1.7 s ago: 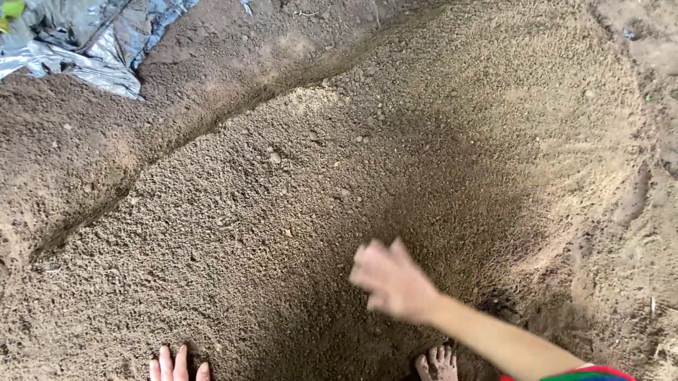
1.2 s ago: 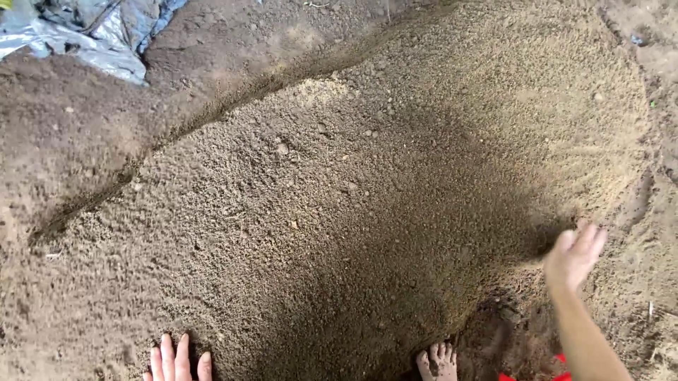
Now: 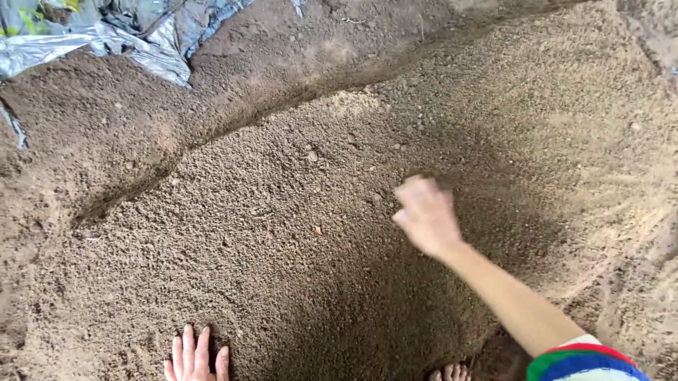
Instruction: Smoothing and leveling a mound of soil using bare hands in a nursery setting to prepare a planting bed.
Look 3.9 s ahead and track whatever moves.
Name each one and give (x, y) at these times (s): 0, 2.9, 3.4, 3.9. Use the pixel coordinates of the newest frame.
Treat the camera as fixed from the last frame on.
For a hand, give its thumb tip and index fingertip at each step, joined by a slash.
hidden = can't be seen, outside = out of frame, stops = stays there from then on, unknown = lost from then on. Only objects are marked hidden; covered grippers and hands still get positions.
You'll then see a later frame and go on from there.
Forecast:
loose brown soil: (376, 212) (336, 194) (354, 202) (356, 203)
right hand: (409, 214)/(405, 213) (276, 189)/(274, 178) (370, 149)/(368, 137) (329, 192)/(331, 195)

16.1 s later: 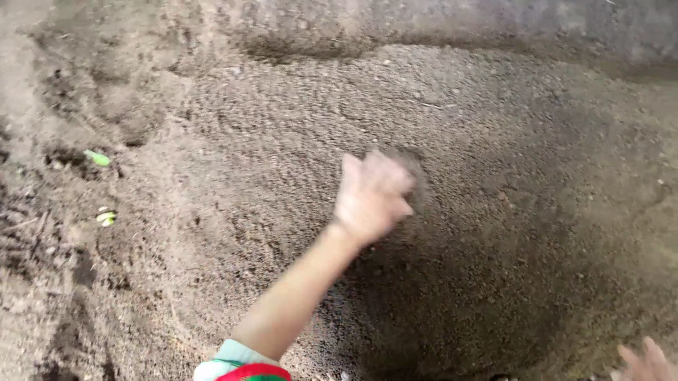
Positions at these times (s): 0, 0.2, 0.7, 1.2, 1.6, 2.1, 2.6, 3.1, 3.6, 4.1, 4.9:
loose brown soil: (424, 206) (434, 214) (433, 212) (430, 214) (432, 204) (437, 204) (432, 200) (428, 197) (435, 199) (450, 210) (555, 193)
left hand: (409, 211)/(406, 185) (348, 165)/(329, 136) (354, 210)/(340, 176) (356, 211)/(341, 178) (356, 210)/(340, 178) (357, 211)/(341, 177) (355, 211)/(339, 177) (334, 238)/(315, 203) (275, 243)/(249, 217) (284, 249)/(263, 221) (436, 263)/(438, 228)

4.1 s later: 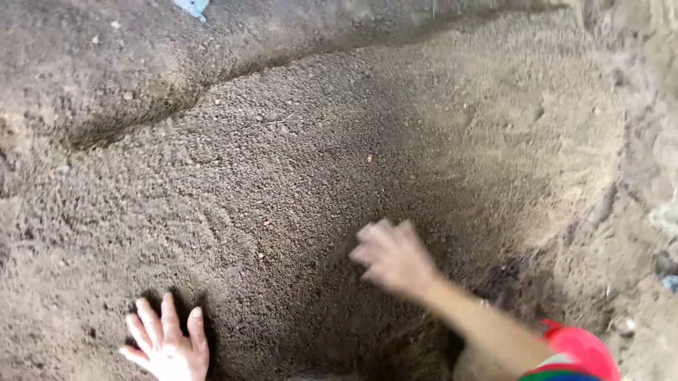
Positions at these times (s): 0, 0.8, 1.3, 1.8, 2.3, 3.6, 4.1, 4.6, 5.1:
loose brown soil: (328, 201) (399, 151) (454, 126) (458, 139) (472, 138) (477, 144) (469, 145) (524, 131) (490, 141)
left hand: (201, 310)/(168, 295) (347, 248)/(334, 219) (347, 241)/(329, 214) (346, 243)/(328, 218) (342, 240)/(323, 217) (333, 242)/(316, 219) (334, 241)/(318, 219) (317, 244)/(301, 224) (441, 308)/(448, 302)
right hand: (363, 275)/(355, 259) (470, 141)/(471, 135) (499, 118)/(499, 112) (490, 192)/(490, 189) (536, 199)/(530, 197) (552, 173)/(547, 167) (639, 157)/(652, 154) (534, 149)/(532, 145) (565, 117)/(573, 117)

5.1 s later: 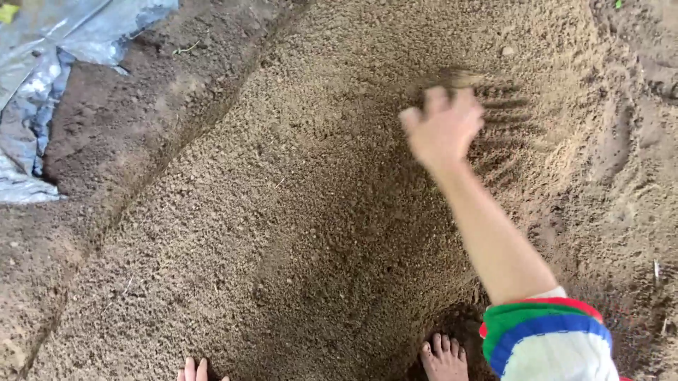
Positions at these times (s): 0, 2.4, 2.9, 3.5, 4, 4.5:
loose brown soil: (318, 212) (322, 171) (306, 196) (292, 200) (304, 216) (310, 218)
right hand: (414, 117)/(419, 116) (305, 117)/(307, 115) (380, 53)/(397, 45) (333, 113)/(350, 117) (255, 229)/(262, 214) (492, 150)/(502, 147)

